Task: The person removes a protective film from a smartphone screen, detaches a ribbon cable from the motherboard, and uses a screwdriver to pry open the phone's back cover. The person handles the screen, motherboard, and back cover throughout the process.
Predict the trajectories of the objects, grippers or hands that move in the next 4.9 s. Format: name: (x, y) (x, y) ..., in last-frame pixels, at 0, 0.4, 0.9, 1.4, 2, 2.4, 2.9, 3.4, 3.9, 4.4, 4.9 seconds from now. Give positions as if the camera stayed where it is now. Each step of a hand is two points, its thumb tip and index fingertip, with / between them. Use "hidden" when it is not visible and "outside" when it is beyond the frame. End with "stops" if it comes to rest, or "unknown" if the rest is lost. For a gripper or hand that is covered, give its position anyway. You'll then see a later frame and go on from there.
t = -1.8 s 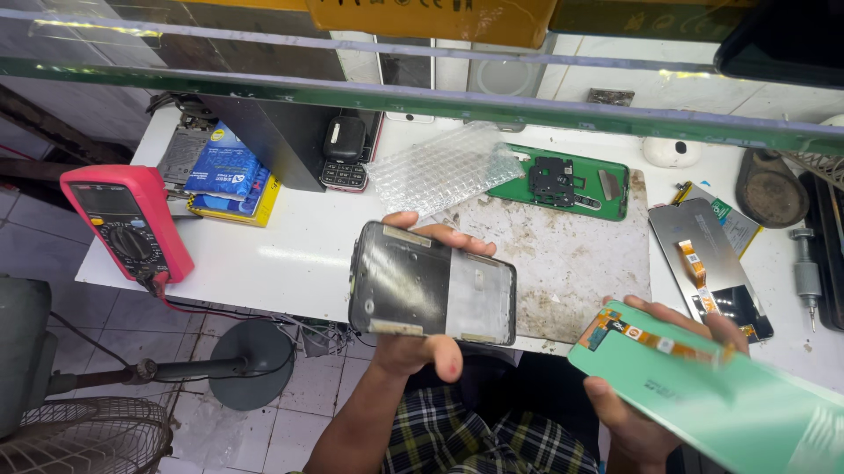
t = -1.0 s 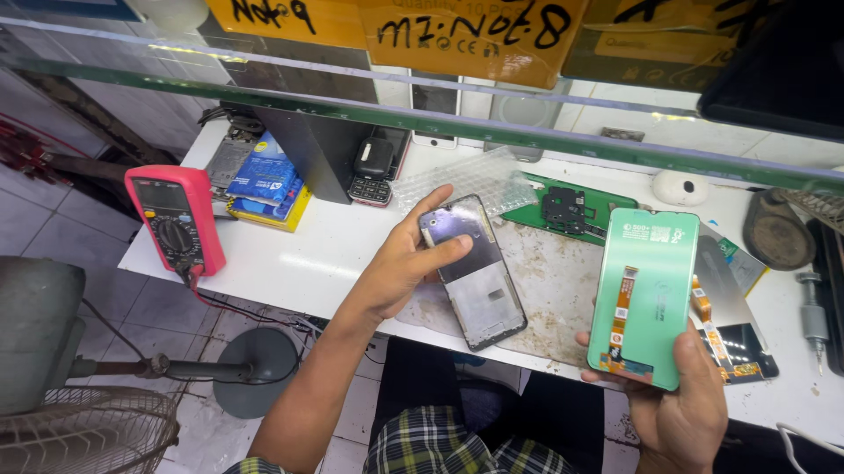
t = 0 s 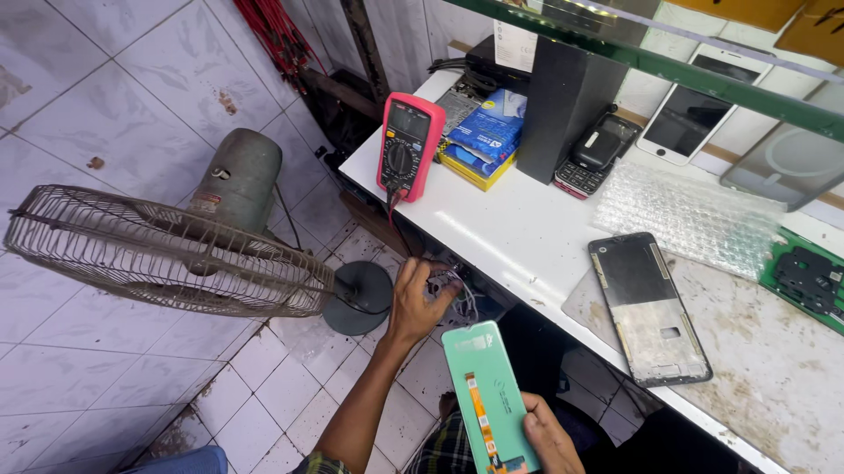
phone screen with green film: (488, 399) (446, 379) (400, 260) (399, 232) (400, 245) (400, 245) (396, 235) (394, 237) (397, 235) (392, 222) (413, 237)
white desk drawer: (455, 270) (452, 285) (458, 286) (458, 286) (458, 286) (458, 286) (450, 275) (452, 280) (449, 272) (452, 281) (451, 287)
left hand: (459, 285)/(442, 269) (432, 303)/(419, 300) (360, 280)/(368, 258) (392, 242)/(369, 230) (414, 304)/(388, 265) (386, 285)/(389, 246) (381, 268)/(393, 231) (397, 276)/(394, 232) (442, 281)/(407, 229) (455, 264)/(418, 249) (486, 342)/(401, 260)
right hand: (527, 414)/(507, 401) (471, 429)/(462, 381) (402, 299)/(404, 273) (415, 381)/(416, 336) (427, 391)/(420, 364) (436, 387)/(431, 362) (456, 289)/(444, 257) (469, 298)/(470, 305) (481, 302)/(482, 305) (483, 348)/(464, 302) (609, 380)/(726, 325)

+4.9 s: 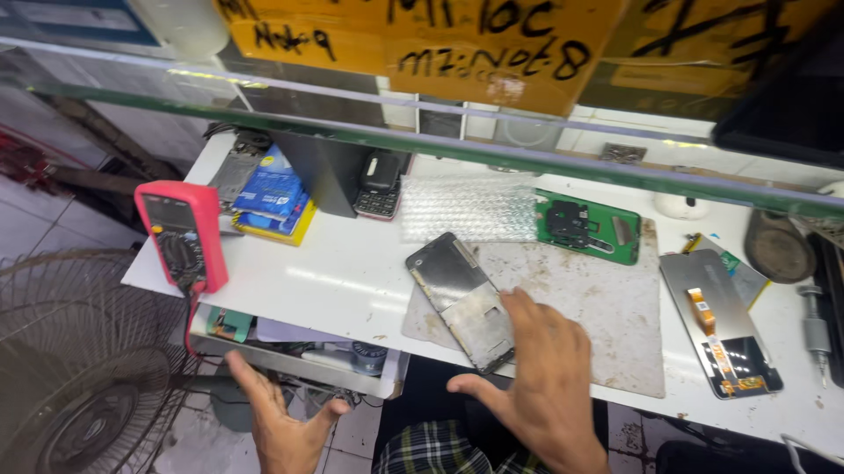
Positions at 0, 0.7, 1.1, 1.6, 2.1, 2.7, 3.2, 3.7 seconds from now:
black and silver phone frame: (463, 303) (511, 316) (514, 312) (511, 307) (512, 306) (510, 304) (508, 304) (514, 316)
pink multimeter: (182, 237) (182, 237) (184, 231) (169, 141) (204, 149) (140, 203) (178, 226) (188, 217)
left hand: (349, 392)/(227, 352) (315, 335)/(222, 322) (227, 246)/(100, 221) (217, 152)/(106, 101) (245, 168)/(145, 119) (191, 217)/(103, 203) (225, 240)/(149, 224) (240, 250)/(145, 215)
right hand: (451, 380)/(509, 293) (517, 364)/(553, 308) (519, 359)/(560, 317) (518, 353)/(553, 304) (521, 355)/(552, 301) (519, 349)/(547, 298) (520, 351)/(552, 301) (515, 361)/(554, 311)

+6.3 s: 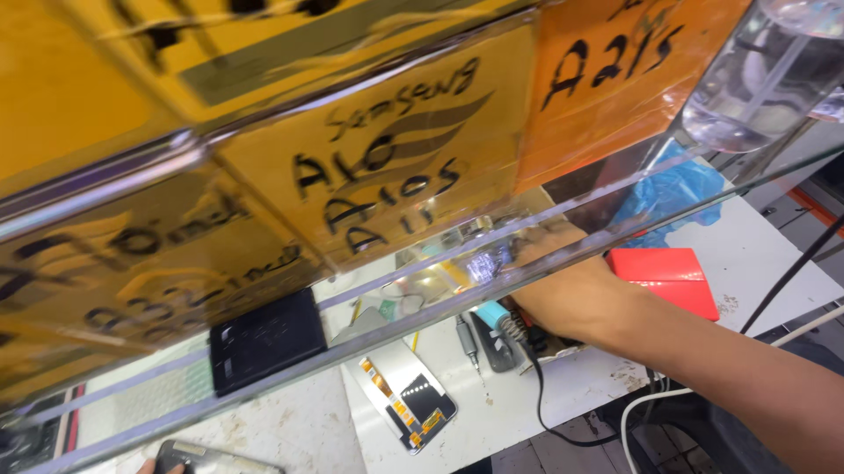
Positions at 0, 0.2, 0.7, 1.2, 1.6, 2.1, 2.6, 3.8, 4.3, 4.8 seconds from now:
right hand: (518, 282)/(515, 269) (487, 264)/(468, 226) unknown

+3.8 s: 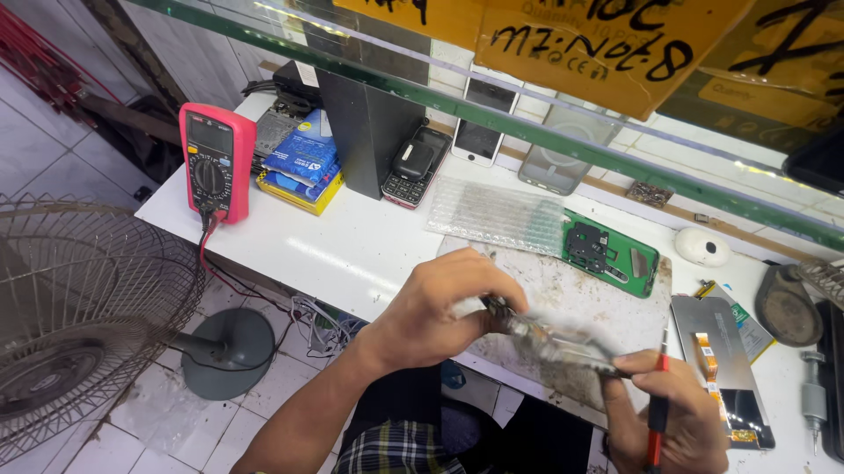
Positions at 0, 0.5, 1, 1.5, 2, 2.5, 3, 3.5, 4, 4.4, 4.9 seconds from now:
black and silver phone frame: (554, 342) (578, 342) (540, 353) (512, 329) stops
orange and black screwdriver: (658, 402) (629, 436) (649, 431) (656, 439) (646, 464) (625, 464) (635, 466) (613, 459) (608, 451) (612, 437) (656, 461)
left hand: (508, 322)/(517, 294) (522, 348)/(542, 331) (505, 328)/(511, 267) (508, 290)/(493, 243) (534, 431)/(546, 353) (539, 393)/(543, 368) (541, 389)/(543, 367) (540, 387)/(542, 365) (542, 383)/(540, 365) stops
right hand: (603, 374)/(648, 369) (608, 385)/(614, 403) (594, 380)/(611, 382) (637, 397)/(634, 387) (615, 422)/(629, 424) (602, 409)/(621, 429) (609, 414)/(625, 426) (591, 416)/(611, 437) (583, 398)/(602, 420) (586, 394)/(603, 416) (624, 413)/(636, 416)

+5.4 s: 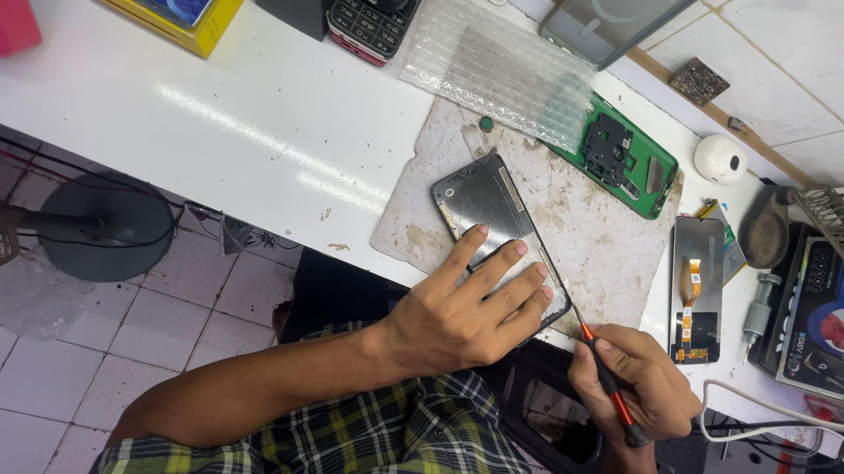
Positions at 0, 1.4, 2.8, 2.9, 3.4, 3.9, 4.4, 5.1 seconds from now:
orange and black screwdriver: (605, 370) (587, 323) (588, 325) (573, 297) (576, 291) (579, 311) (562, 254) (561, 270)
left hand: (538, 315)/(534, 295) (540, 317)/(533, 291) (535, 308)/(509, 302) (536, 309)/(511, 302) (526, 319)/(502, 308) (518, 300)/(501, 295) (519, 310)/(503, 303) (522, 307)/(507, 301)
right hand: (582, 335)/(605, 352) (565, 305)/(588, 311) (563, 282)/(584, 295) (559, 277)/(579, 288) (554, 268)/(572, 268) (551, 255)/(565, 261) (541, 236)/(556, 234) (526, 223)/(545, 230)

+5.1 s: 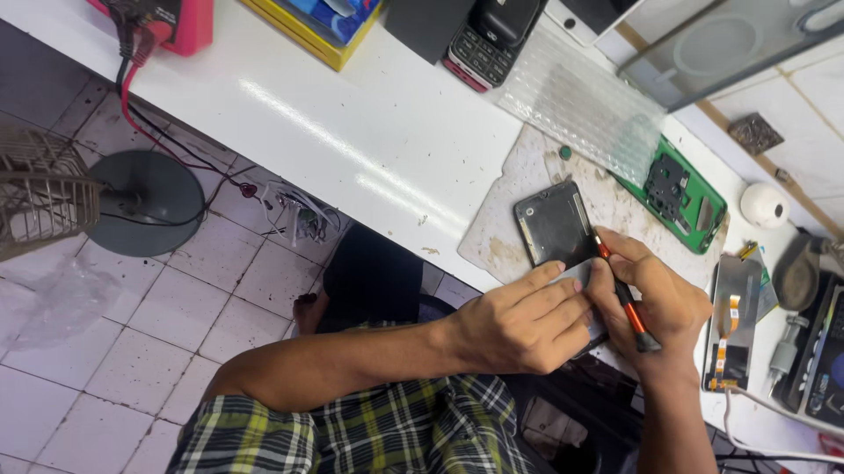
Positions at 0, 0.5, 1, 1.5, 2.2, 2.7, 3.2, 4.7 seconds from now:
orange and black screwdriver: (621, 290) (604, 261) (612, 262) (622, 314) (640, 352) (607, 301) (646, 397) (616, 317)
right hand: (591, 244)/(609, 251) (583, 241)/(604, 246) (591, 237)/(610, 244) (601, 281)/(621, 299) (605, 310)/(628, 316) (586, 278)/(608, 282) (611, 352)/(637, 355) (599, 303)/(623, 302)

